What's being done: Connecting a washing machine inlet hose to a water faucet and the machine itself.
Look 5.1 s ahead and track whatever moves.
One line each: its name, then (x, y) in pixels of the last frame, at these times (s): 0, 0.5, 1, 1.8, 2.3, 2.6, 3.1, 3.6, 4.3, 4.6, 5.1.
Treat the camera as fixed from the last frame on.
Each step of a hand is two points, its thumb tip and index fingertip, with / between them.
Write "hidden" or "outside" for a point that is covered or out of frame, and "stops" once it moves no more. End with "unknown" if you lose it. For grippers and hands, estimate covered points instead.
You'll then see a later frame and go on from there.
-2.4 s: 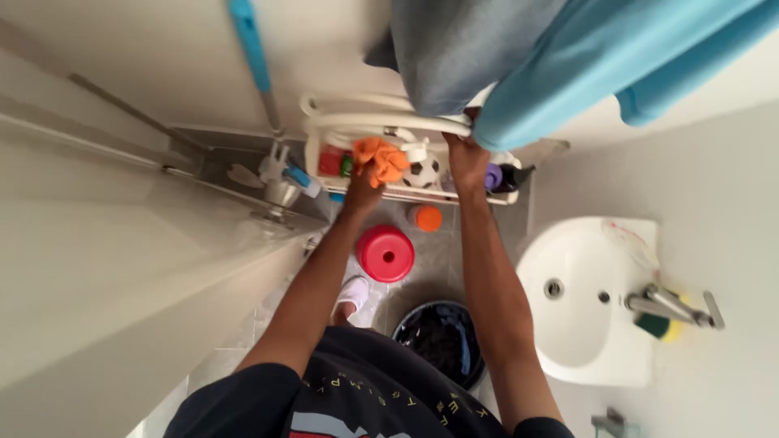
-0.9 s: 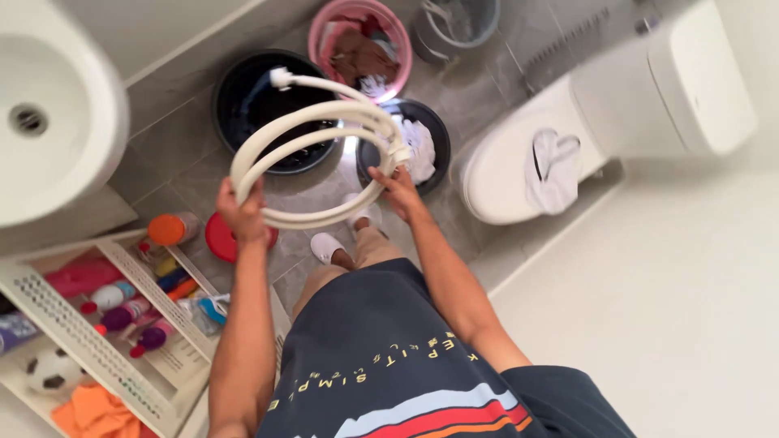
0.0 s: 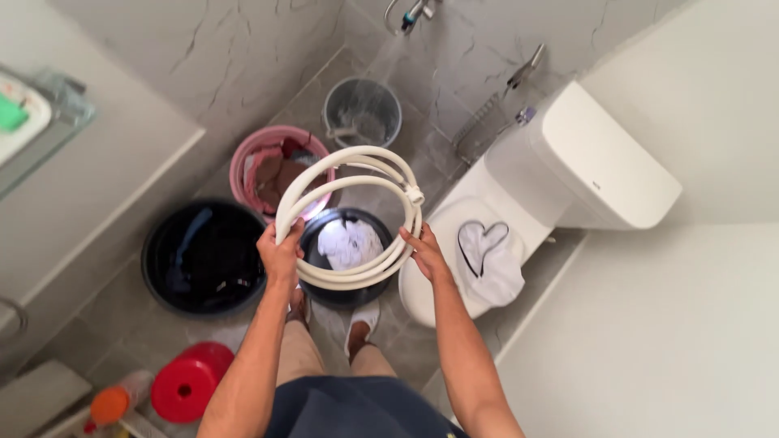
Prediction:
white inlet hose: (348, 213) (322, 81) (314, 59) (312, 59) (333, 158) (366, 289) outside outside outside outside outside
chrome faucet handle: (427, 11) (427, 11) (427, 11) (427, 7) (443, 16) (443, 16) hidden hidden hidden hidden hidden
left hand: (302, 219)/(297, 225) (286, 82)/(280, 89) (291, 54)/(287, 56) (290, 59)/(281, 61) (295, 128)/(302, 112) (323, 273)/(330, 266) outside outside outside outside outside
right hand: (403, 227)/(408, 219) (408, 89)/(419, 87) (414, 19)/outside outside/(422, 6) (413, 181)/(398, 179) (413, 337)/(401, 321) outside outside outside outside outside

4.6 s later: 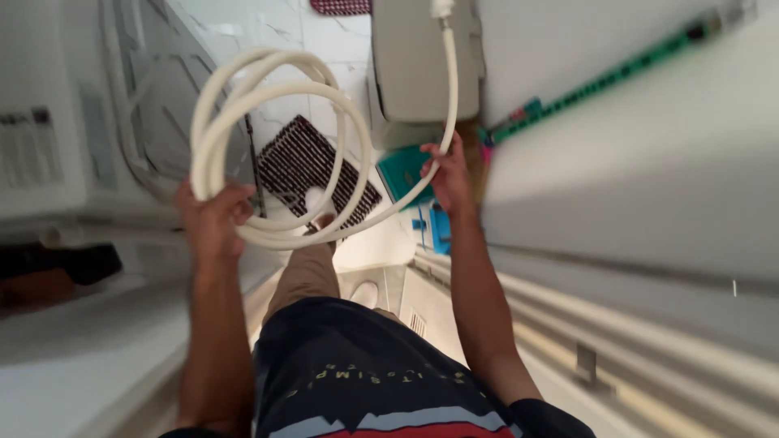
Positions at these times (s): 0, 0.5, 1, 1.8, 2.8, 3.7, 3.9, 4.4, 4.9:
white inlet hose: (290, 148) outside outside outside outside (92, 12) (90, 23) (73, 15) (41, 16)
left hand: (245, 187)/(230, 182) outside outside outside outside (115, 124)/(119, 118) (121, 140)/(110, 134) (102, 119)/(74, 122) (53, 93)/outside
right hand: (436, 151)/(442, 130) outside outside outside outside outside outside outside outside

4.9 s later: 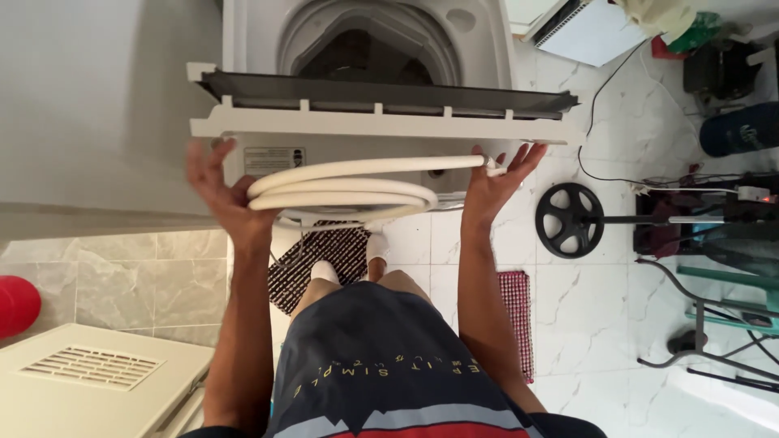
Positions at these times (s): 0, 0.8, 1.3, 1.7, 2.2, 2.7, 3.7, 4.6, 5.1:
white inlet hose: (347, 189) (332, 177) (318, 163) (326, 171) (329, 178) (329, 194) (334, 208) (319, 214) (334, 207)
folding washing machine lid: (383, 109) (381, 75) (379, 59) (382, 64) (386, 62) (384, 75) stops
left hand: (287, 189)/(203, 149) (275, 177)/(204, 92) (268, 155)/(211, 45) (274, 170)/(216, 71) (279, 186)/(234, 97) (269, 210)/(267, 182) (275, 224)/(273, 199) (268, 229)/(262, 206) (281, 221)/(277, 199)
right hand: (474, 152)/(543, 143) (485, 142)/(552, 105) (487, 120)/(550, 76) (482, 131)/(548, 86) (481, 131)/(539, 94) (456, 159)/(458, 147) (442, 170)/(439, 154) (436, 179)/(429, 153) (423, 167)/(448, 158)

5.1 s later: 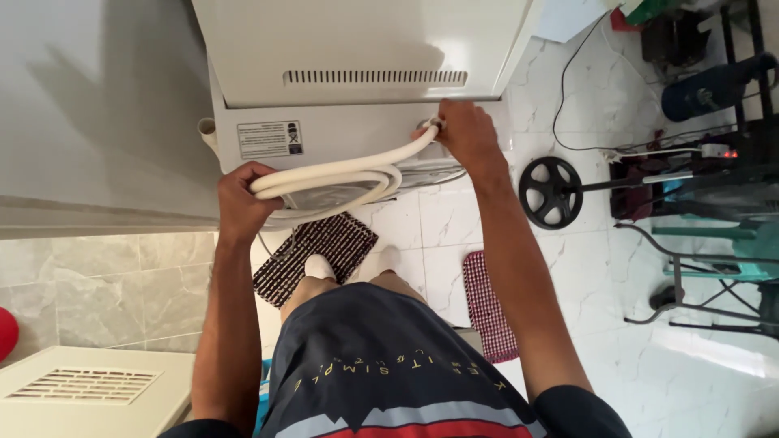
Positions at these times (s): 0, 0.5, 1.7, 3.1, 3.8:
left hand: (282, 201)/(276, 178) (289, 214)/(280, 195) (285, 213)/(275, 189) (289, 214)/(282, 192) (288, 201)/(282, 180)
right hand: (419, 135)/(442, 125) (436, 143)/(430, 118) (445, 145)/(427, 123) (437, 143)/(438, 124) (436, 150)/(446, 127)

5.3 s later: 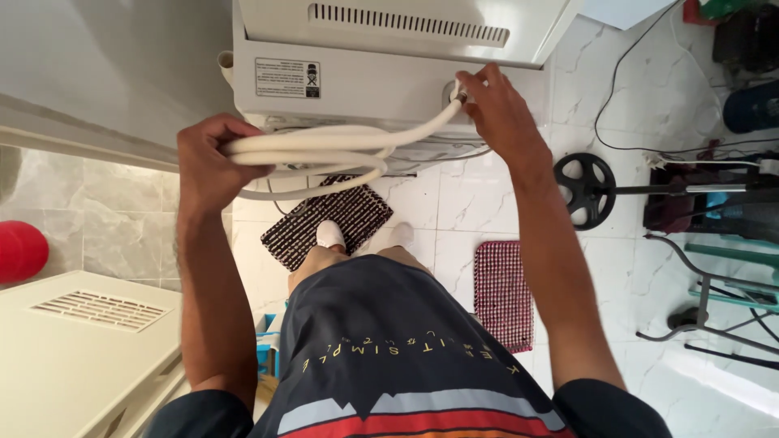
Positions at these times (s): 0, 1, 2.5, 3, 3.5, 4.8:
right hand: (465, 110)/(461, 76) (456, 111)/(466, 81) (454, 110)/(471, 91) (455, 112)/(467, 91) (461, 119)/(454, 88) (452, 113)/(460, 85)

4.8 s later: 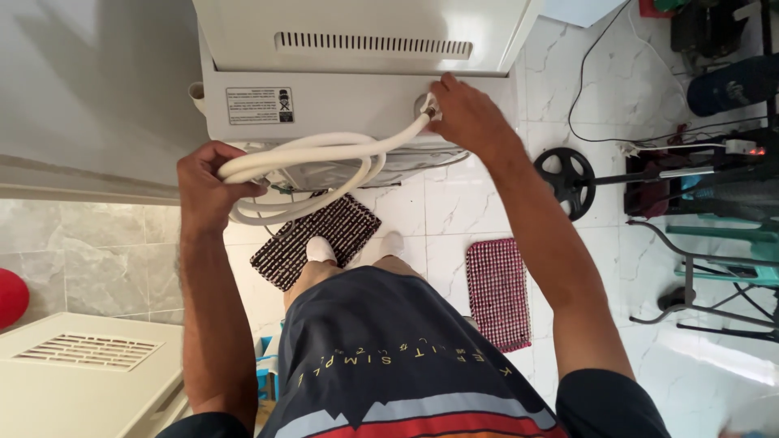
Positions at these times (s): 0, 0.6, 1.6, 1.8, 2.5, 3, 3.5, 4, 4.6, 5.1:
white inlet hose: (312, 168) (309, 168) (308, 167) (308, 166) (301, 177) (278, 200) (208, 218) (190, 223) (194, 227) (198, 217)
left hand: (264, 187)/(246, 160) (263, 188)/(245, 160) (263, 190)/(248, 164) (263, 188)/(247, 161) (265, 200)/(244, 179) (245, 224)/(223, 195) (161, 264)/(120, 247) (108, 291)/(95, 309) (15, 351)/(33, 342) (102, 336)/(98, 305)
right hand: (427, 124)/(432, 97) (430, 129)/(430, 102) (428, 128)/(427, 98) (425, 127)/(430, 99) (404, 150)/(428, 137) (322, 182)/(322, 166) (284, 191)/(284, 189) (258, 221)/(252, 191) (257, 183)/(259, 183) (288, 195)/(273, 193)

